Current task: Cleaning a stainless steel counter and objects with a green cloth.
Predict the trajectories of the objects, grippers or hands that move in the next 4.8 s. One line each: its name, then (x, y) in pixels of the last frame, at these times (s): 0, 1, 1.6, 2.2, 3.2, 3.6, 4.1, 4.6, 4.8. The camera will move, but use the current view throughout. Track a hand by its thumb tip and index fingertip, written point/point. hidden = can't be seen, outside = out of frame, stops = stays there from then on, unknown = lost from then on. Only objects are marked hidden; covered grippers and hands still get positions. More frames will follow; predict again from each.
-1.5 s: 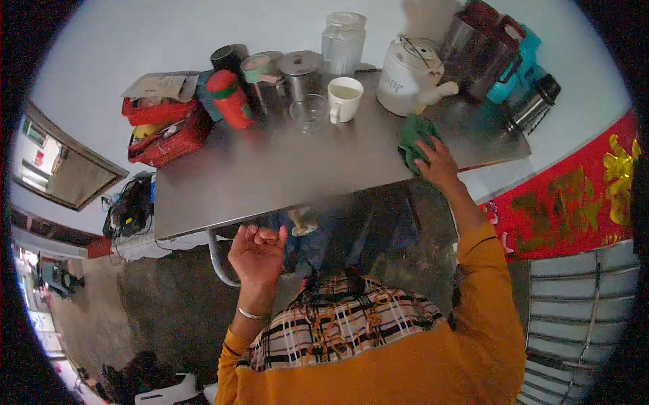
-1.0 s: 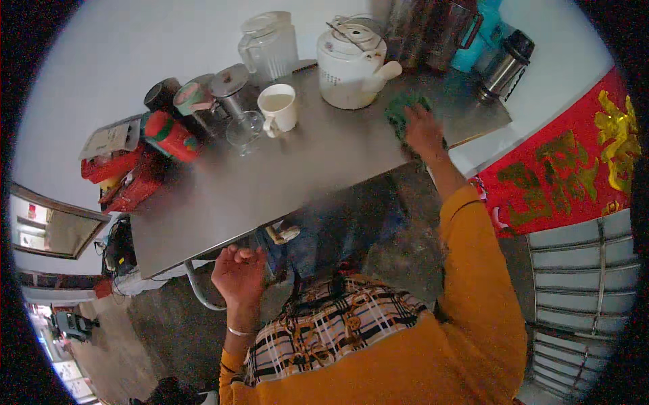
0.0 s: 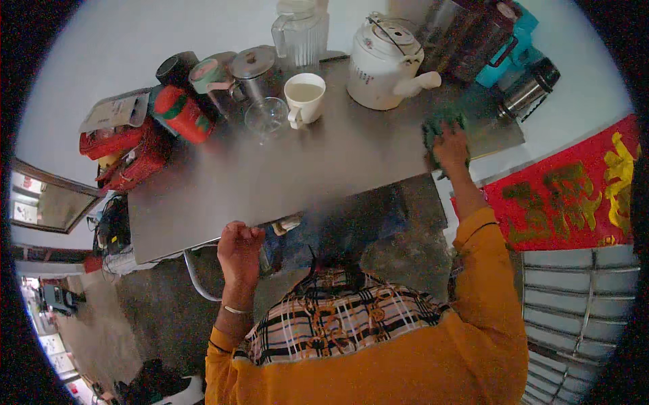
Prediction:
green cloth: (444, 138) (427, 127) (447, 115) (446, 116) (375, 106) (468, 122) (492, 122) stops
white ceramic teapot: (385, 65) (385, 65) (378, 74) (385, 81) (353, 109) (346, 85) (380, 67) (384, 60) (382, 62)
left hand: (234, 226)/(243, 227) (385, 55)/(360, 33) (399, 35)/(376, 8) (388, 38)/(385, 35) (364, 48)/(350, 33) (350, 20)/(340, 11) (382, 4)/(374, 3) (402, 11)/(391, 4) outside/(390, 2)
right hand: (443, 138)/(448, 119) (423, 135)/(426, 112) (443, 125)/(442, 103) (438, 124)/(438, 102) (380, 119)/(363, 102) (473, 127)/(466, 109) (492, 129)/(491, 111) stops

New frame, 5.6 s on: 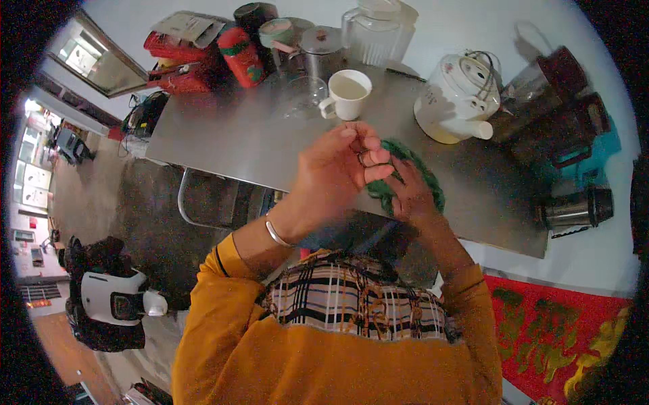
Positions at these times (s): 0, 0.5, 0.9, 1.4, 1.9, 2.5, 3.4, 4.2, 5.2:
green cloth: (406, 177) (397, 164) stops
left hand: (349, 127)/(372, 129) (276, 138)/(286, 148) (263, 151)/(274, 157) (246, 154)/(253, 161) (252, 144)/(259, 145) (256, 146)/(262, 151) (268, 147)/(276, 151) (276, 145)/(282, 150) (283, 152)/(293, 152)
right hand: (400, 197)/(388, 170) (353, 187)/(346, 154) (339, 193)/(330, 162) (322, 190)/(306, 160) (329, 182)/(318, 151) (327, 182)/(314, 154) (324, 183)/(303, 154) (320, 187)/(298, 153) (327, 185)/(306, 152)

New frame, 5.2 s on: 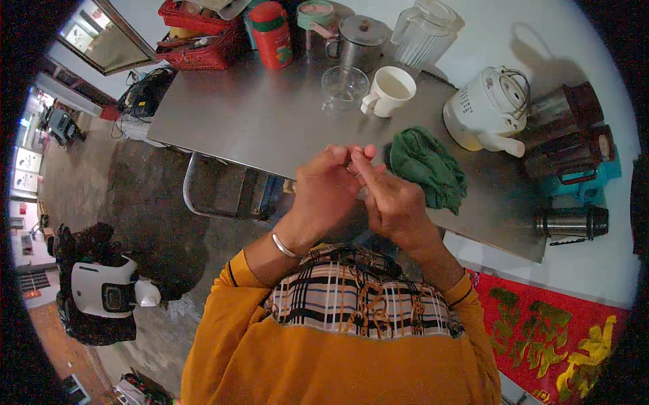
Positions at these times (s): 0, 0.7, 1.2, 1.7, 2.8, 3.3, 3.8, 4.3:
left hand: (335, 148)/(348, 149) (363, 163)/(367, 165) (337, 159)/(356, 157) (337, 155)/(353, 151) (335, 158)/(339, 168) (329, 162)/(328, 171) (328, 162)/(340, 165) (327, 163)/(342, 171)
right hand: (374, 186)/(361, 150) (373, 186)/(366, 152) (372, 185)/(369, 149) (370, 182)/(366, 148) (364, 191)/(367, 152) stops

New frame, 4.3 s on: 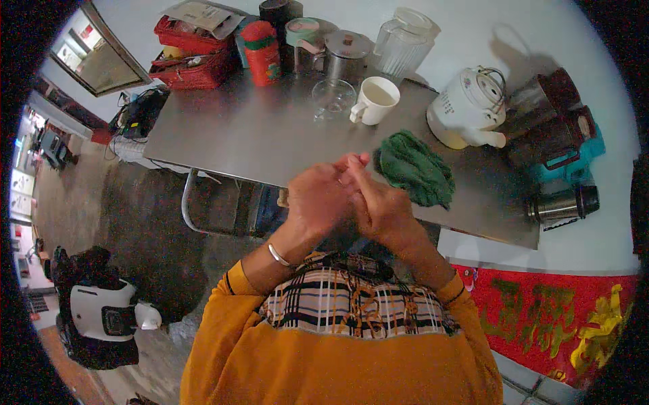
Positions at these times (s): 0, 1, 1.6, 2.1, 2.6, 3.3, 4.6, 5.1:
left hand: (325, 166)/(339, 173) (319, 159)/(340, 154) (315, 165)/(330, 166) (318, 169)/(321, 170) (322, 169)/(329, 169) (333, 167)/(352, 155) (293, 159)/(295, 166) (302, 165)/(302, 172)
right hand: (359, 192)/(358, 153) (349, 187)/(345, 151) (347, 191)/(344, 153) (346, 188)/(342, 152) (351, 188)/(348, 153) (360, 185)/(355, 149) (361, 196)/(353, 165) (361, 197)/(353, 164)

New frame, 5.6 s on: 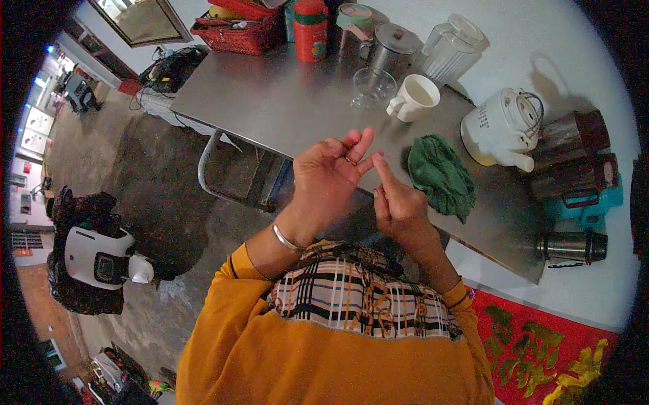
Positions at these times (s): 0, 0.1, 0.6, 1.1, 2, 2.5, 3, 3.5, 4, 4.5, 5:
left hand: (335, 144)/(334, 150) (334, 144)/(334, 150) (341, 146)/(342, 150) (343, 142)/(350, 150) (345, 143)/(351, 150) (341, 144)/(345, 153) (335, 143)/(341, 151) (330, 141)/(342, 149) (330, 144)/(346, 150) (336, 147)/(354, 153) (342, 149)/(364, 150)
right hand: (383, 189)/(383, 153) (383, 190)/(383, 155) (384, 188)/(371, 155) (385, 187)/(375, 152) (380, 189)/(378, 150) (381, 192)/(376, 153) (374, 189)/(369, 150) (379, 190)/(373, 152) (379, 194)/(374, 154) (381, 197)/(377, 157) (384, 200)/(383, 162)

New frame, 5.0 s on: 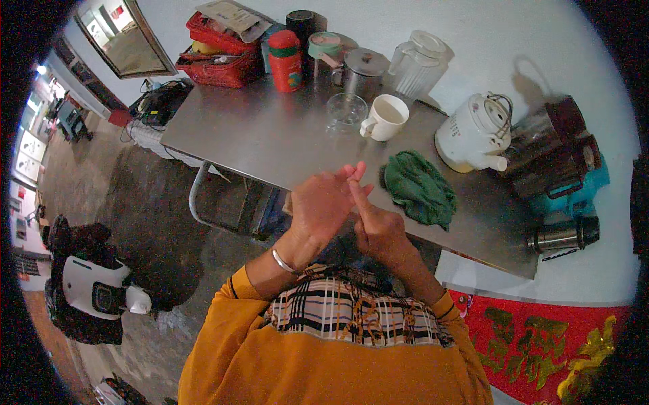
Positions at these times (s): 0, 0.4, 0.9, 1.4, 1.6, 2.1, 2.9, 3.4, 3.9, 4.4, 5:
left hand: (319, 173)/(339, 171) (326, 173)/(345, 171) (356, 176)/(368, 176) (377, 177)/(383, 178) (382, 180)/(383, 182) (366, 175)/(366, 179) (323, 161)/(325, 163) (303, 158)/(307, 160) (312, 160)/(316, 163) (357, 170)/(358, 175) (370, 174)/(374, 179)
right hand: (364, 217)/(359, 181) (369, 213)/(364, 179) (375, 214)/(378, 180) (388, 222)/(392, 185) (391, 225)/(396, 191) (380, 224)/(390, 188) (349, 211)/(347, 174) (337, 209)/(331, 171) (339, 216)/(335, 179) (529, 324)/(523, 319) (500, 268)/(491, 242)

